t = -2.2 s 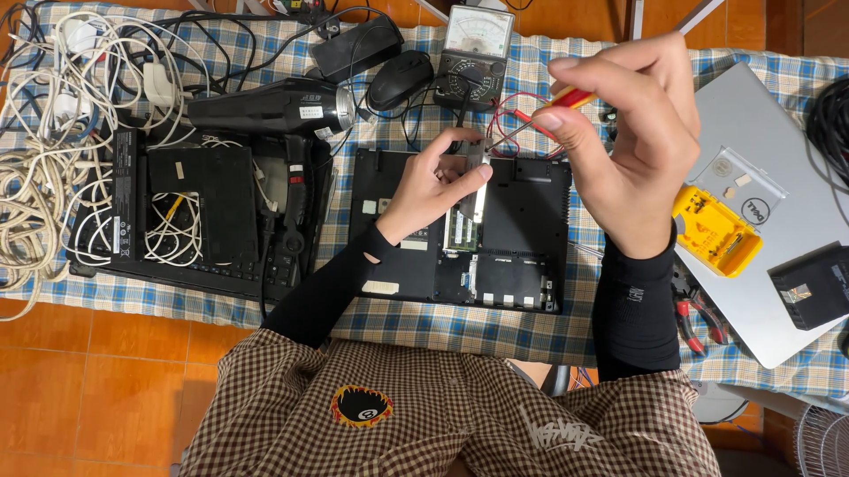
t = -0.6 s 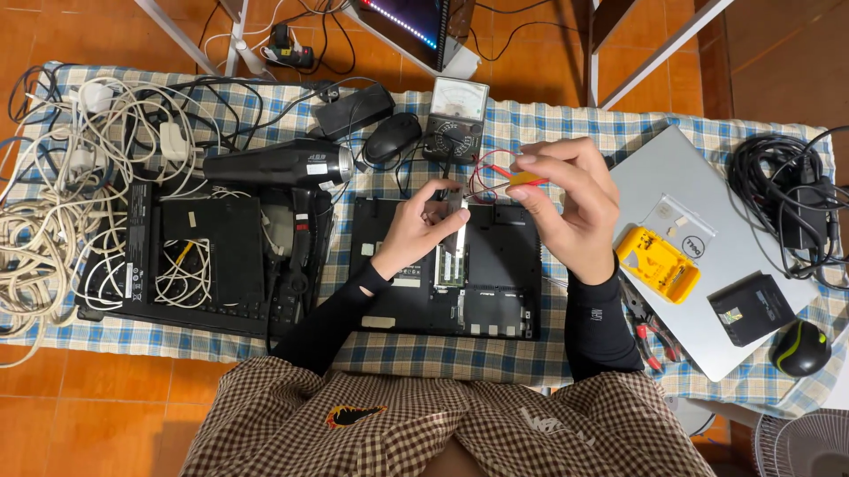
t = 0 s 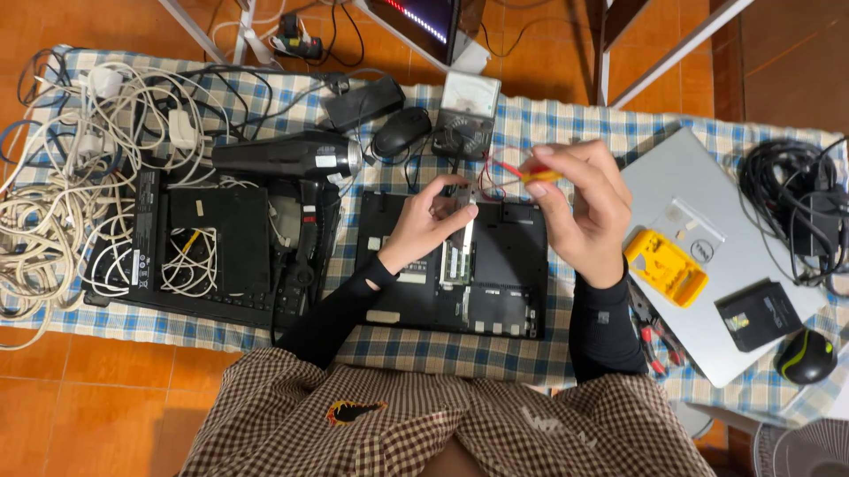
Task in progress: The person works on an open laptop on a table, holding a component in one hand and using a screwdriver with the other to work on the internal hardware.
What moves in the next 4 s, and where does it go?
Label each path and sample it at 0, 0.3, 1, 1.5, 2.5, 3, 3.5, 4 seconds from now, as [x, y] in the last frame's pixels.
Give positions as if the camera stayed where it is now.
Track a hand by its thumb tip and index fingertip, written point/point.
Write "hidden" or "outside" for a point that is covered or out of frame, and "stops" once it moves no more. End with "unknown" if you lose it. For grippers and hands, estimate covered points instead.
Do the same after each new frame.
right hand: [529, 178]/[538, 150] [524, 186]/[543, 152] [539, 173]/[553, 135] [538, 175]/[551, 137] [538, 172]/[555, 129] [540, 172]/[554, 135] stops

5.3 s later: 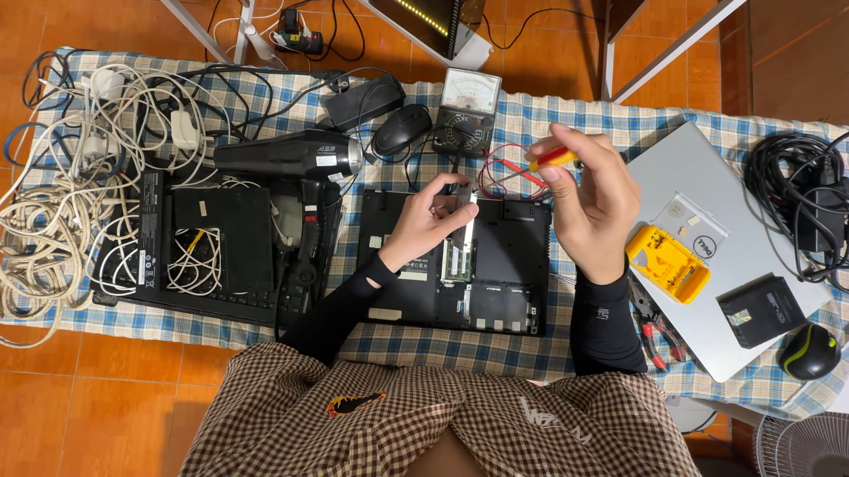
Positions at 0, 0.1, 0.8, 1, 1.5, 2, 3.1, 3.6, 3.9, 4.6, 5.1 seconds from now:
yellow and red screwdriver: [536, 166] [536, 166] [534, 170] [536, 166] [537, 167] [535, 168] [547, 167] [559, 172] [621, 176] [772, 265] [766, 301]
left hand: [473, 211]/[469, 187] [473, 212]/[469, 187] [475, 212]/[469, 188] [474, 213]/[470, 187] [475, 212]/[469, 188] [474, 213]/[470, 188] [475, 216]/[469, 192] [473, 218]/[468, 193] [473, 220]/[467, 192] [471, 219]/[465, 193] [456, 222]/[452, 195]
right hand: [539, 168]/[556, 129] [537, 171]/[554, 133] [528, 173]/[546, 140] [537, 168]/[552, 133] [539, 165]/[552, 133] [540, 167]/[553, 135] [559, 163]/[569, 131] [573, 166]/[589, 131] [644, 165]/[672, 138] [797, 275]/[797, 260] [791, 308]/[795, 297]

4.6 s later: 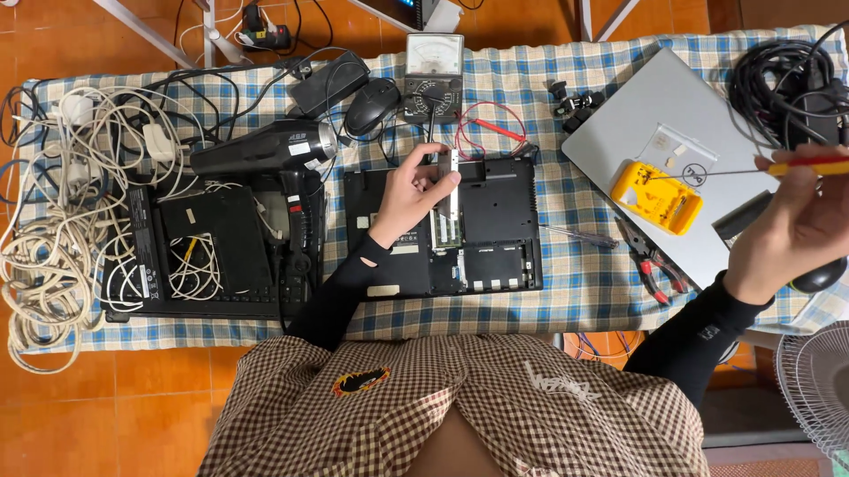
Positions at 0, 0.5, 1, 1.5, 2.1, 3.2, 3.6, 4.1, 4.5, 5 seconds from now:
yellow and red screwdriver: [775, 170] [774, 210] [766, 201] [749, 184] [761, 215] [785, 259] [778, 257] [779, 264] [771, 269] [710, 244]
hard drive in metal caddy: [450, 184] [439, 186] [376, 234] [383, 234] [382, 228] [382, 240] [380, 239] [382, 235] [382, 230] [444, 165]
left hand: [456, 177]/[447, 153] [441, 183]/[434, 157] [376, 225]/[368, 200] [382, 225]/[369, 199] [381, 221]/[372, 194] [374, 231]/[363, 205] [375, 232]/[362, 207] [378, 229]/[365, 203] [378, 222]/[364, 199] [431, 154]/[431, 126]
right hand: [803, 175]/[801, 159] [801, 212]/[805, 200] [796, 207]/outside [790, 192]/[847, 179] [791, 223]/[802, 217] [822, 276]/outside [817, 272]/outside [814, 279]/outside [801, 288]/outside [688, 245]/[711, 243]

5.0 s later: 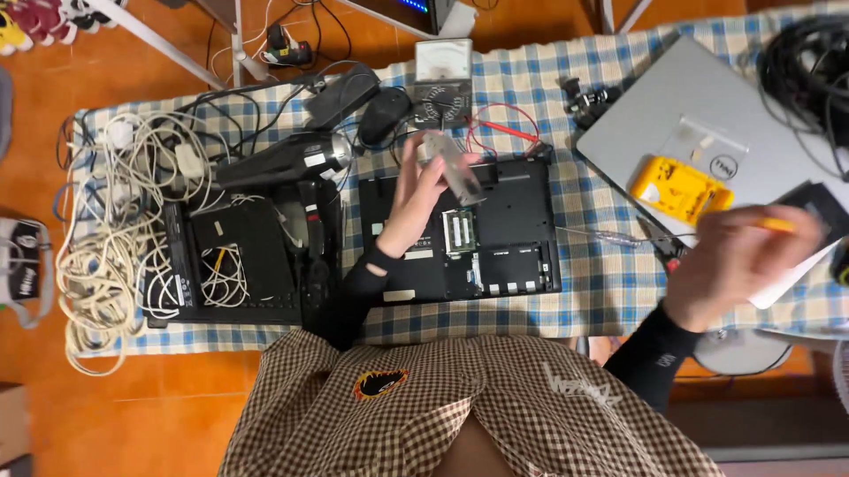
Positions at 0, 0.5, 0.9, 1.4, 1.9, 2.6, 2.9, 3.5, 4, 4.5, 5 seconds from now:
yellow and red screwdriver: [761, 223] [492, 214] [487, 205] [510, 138] [536, 225] [568, 330] [577, 328] [592, 326] [587, 335] [581, 355] [725, 204]
hard drive in metal caddy: [452, 167] [457, 179] [443, 170] [432, 155] [437, 143] [447, 147] [452, 145] [459, 136] [461, 140] [456, 145] [470, 91]
left hand: [436, 158]/[436, 129] [452, 184]/[454, 148] [467, 210]/[429, 129] [466, 185]/[403, 123] [471, 176]/[409, 110] [485, 182]/[427, 111] [486, 175]/[427, 106] [491, 170]/[434, 101] [494, 175]/[438, 104] [489, 177]/[433, 109] [511, 129]/[445, 52]
right hand: [735, 226]/[762, 221] [469, 221]/[475, 192] [474, 208]/[472, 179] [486, 137]/[492, 106] [594, 201]/[586, 186] [616, 278]/[613, 265] [609, 316]/[609, 302] [596, 330]/[602, 316] [579, 327]/[587, 314] [588, 314]/[603, 299] [671, 196]/[693, 178]

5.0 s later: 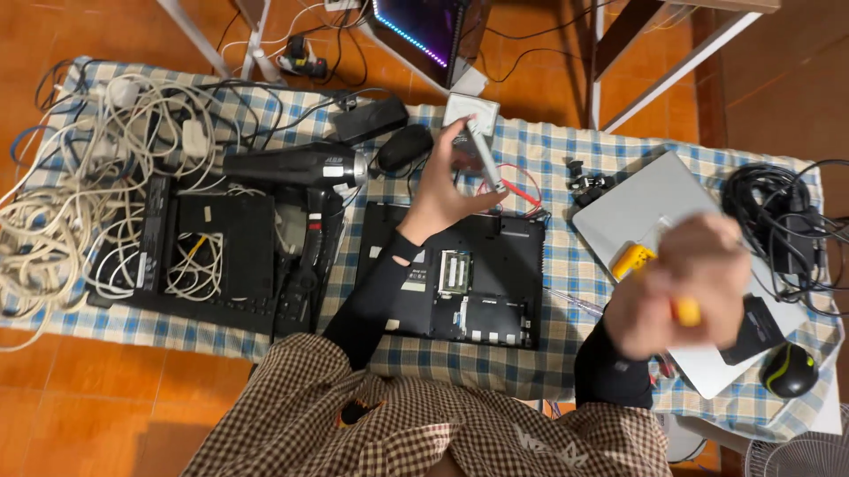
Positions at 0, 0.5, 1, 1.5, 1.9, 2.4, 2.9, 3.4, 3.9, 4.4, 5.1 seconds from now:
yellow and red screwdriver: [674, 305] [655, 172] [622, 152] [609, 171] [609, 174] [596, 177] [613, 169] [614, 167] [605, 175] [599, 170] [590, 171]
left hand: [504, 197]/[470, 117] [488, 201]/[463, 125] [493, 177]/[460, 116] [496, 191]/[459, 129] [493, 192]/[456, 128] [495, 197]/[459, 135] [497, 197]/[459, 130] [496, 194]/[472, 138] [496, 192]/[482, 147] stops
right hand: [636, 289]/[654, 279] [666, 190]/[680, 168] [671, 150]/[666, 146] [650, 168]/[645, 154] [654, 174]/[647, 155] [638, 172]/[635, 156] [655, 165]/[652, 145] [659, 163]/[656, 144] [642, 168]/[641, 150] [633, 164]/[635, 145] [613, 167]/[626, 151]

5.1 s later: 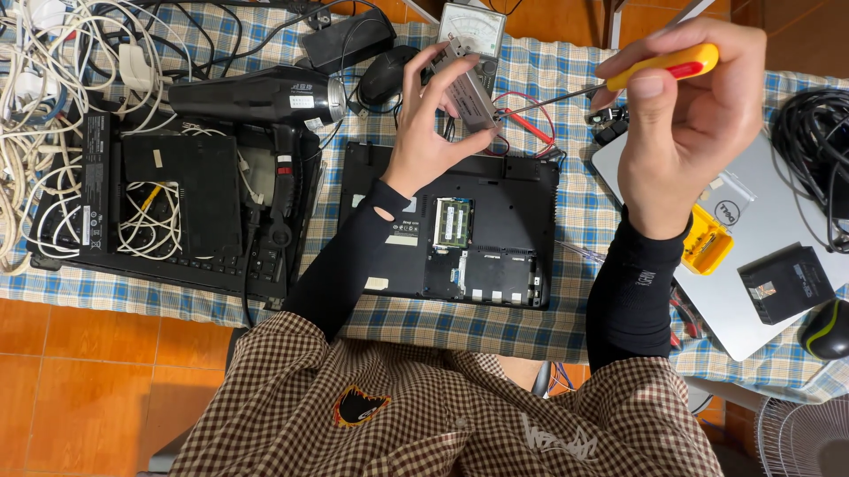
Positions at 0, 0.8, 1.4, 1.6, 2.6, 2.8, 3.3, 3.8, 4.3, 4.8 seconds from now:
yellow and red screwdriver: [613, 85] [619, 83] [592, 93] [587, 102] [583, 91] [587, 90] stops
left hand: [491, 131]/[470, 62] [489, 125]/[465, 59] [494, 135]/[450, 37] [493, 135]/[459, 38] stops
right hand: [648, 73]/[665, 54] [665, 81]/[683, 33] [586, 85]/[619, 61] [596, 84]/[613, 77] [563, 92]/[605, 46] [587, 82]/[616, 35] [601, 85]/[629, 37] [605, 90]/[632, 44] [592, 97]/[627, 43] [596, 91]/[626, 45]

